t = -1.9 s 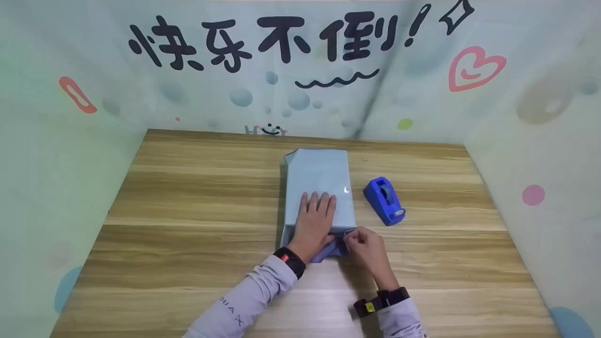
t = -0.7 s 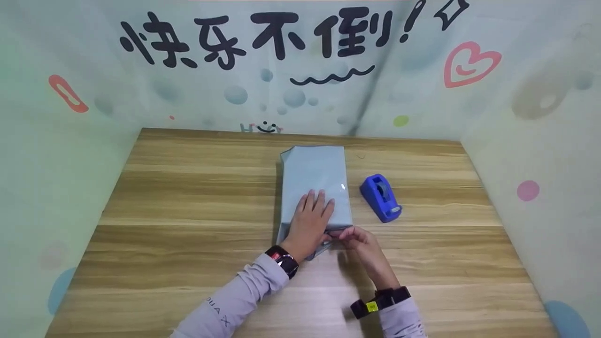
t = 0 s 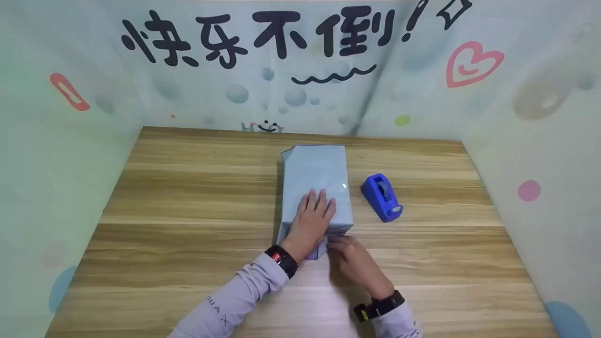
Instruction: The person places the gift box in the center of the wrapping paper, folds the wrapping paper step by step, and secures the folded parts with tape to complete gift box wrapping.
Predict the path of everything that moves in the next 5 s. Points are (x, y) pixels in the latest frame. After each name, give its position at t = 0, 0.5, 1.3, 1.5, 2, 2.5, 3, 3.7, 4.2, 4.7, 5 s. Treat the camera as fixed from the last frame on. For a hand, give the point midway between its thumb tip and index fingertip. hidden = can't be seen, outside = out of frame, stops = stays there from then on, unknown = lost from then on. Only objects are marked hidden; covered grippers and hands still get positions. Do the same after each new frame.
left hand: (327, 208) (325, 206) (326, 207) (327, 208) (328, 206) (322, 204) (273, 217) (292, 229) (286, 225) (293, 226) (302, 236)
right hand: (330, 240) (331, 241) (326, 255) (318, 269) (341, 208) (326, 207) stops

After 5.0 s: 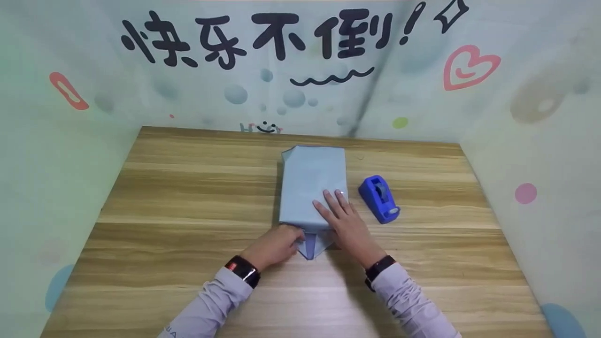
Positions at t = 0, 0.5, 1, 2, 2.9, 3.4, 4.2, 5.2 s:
strip of clear tape: hidden hidden hidden hidden hidden hidden (390, 204) (396, 218)
left hand: (299, 237) (300, 234) (300, 230) (305, 219) stops
right hand: (322, 209) (321, 209) (321, 219) (321, 224) (335, 211) (393, 202) (388, 200) (400, 205)

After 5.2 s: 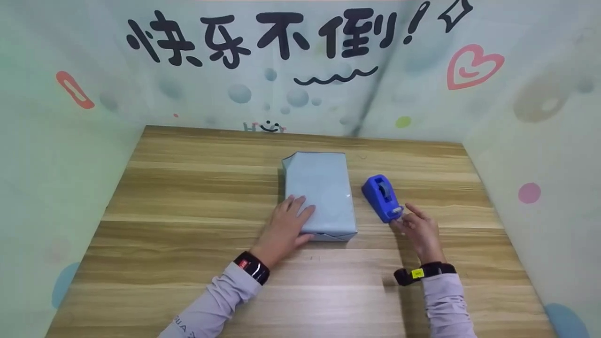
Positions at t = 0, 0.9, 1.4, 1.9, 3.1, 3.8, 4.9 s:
strip of clear tape: (399, 217) (401, 213) (409, 209) (325, 220) (315, 223) hidden hidden
left hand: (312, 215) (312, 214) (312, 214) (312, 214) (310, 216) (313, 215) (290, 217)
right hand: (403, 204) (400, 205) (405, 201) (326, 215) (315, 216) (327, 205) (354, 228)

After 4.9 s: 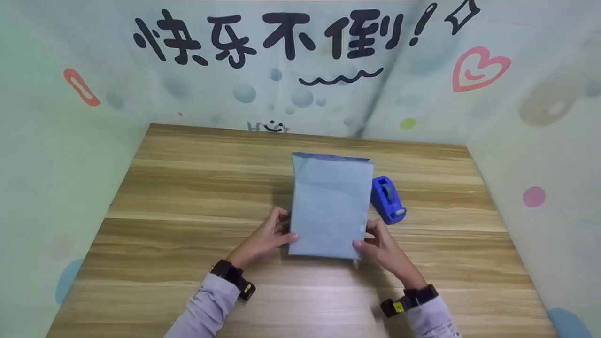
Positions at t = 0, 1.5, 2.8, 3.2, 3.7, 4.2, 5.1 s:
gift box in light blue wrapping paper: (330, 207) (331, 223) stops
left hand: (293, 217) (299, 202) (296, 198) (296, 198) (297, 198) (295, 197) (296, 212)
right hand: (357, 229) (363, 203) (374, 197) (368, 203) (364, 209) (353, 210) (355, 213)

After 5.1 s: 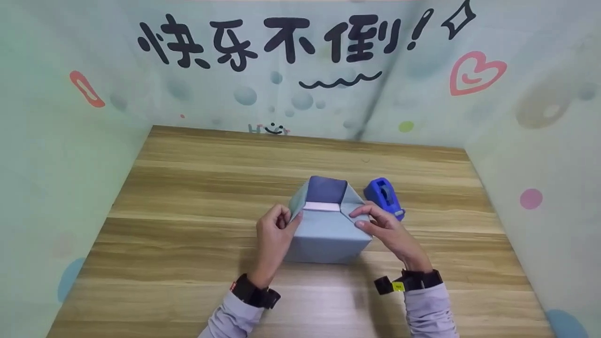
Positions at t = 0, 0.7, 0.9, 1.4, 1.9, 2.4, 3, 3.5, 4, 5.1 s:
left hand: (295, 212) (303, 213) (307, 212) (296, 207) (305, 203) (310, 201) (301, 198) (296, 211) (302, 206) (305, 217)

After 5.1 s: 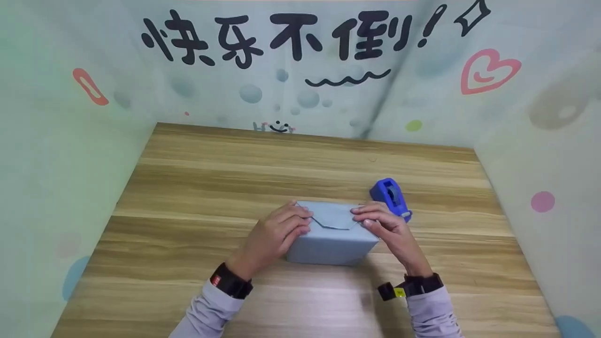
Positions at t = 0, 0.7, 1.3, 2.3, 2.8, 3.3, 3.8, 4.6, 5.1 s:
strip of clear tape: hidden hidden (402, 210) (408, 220) (408, 219) (422, 211) (336, 200) (327, 217) (332, 221)
left hand: (310, 220) (318, 230) stops
right hand: (359, 214) (412, 195) (400, 205) (415, 205) (408, 210) (417, 202) (336, 194) (323, 210) (325, 206)

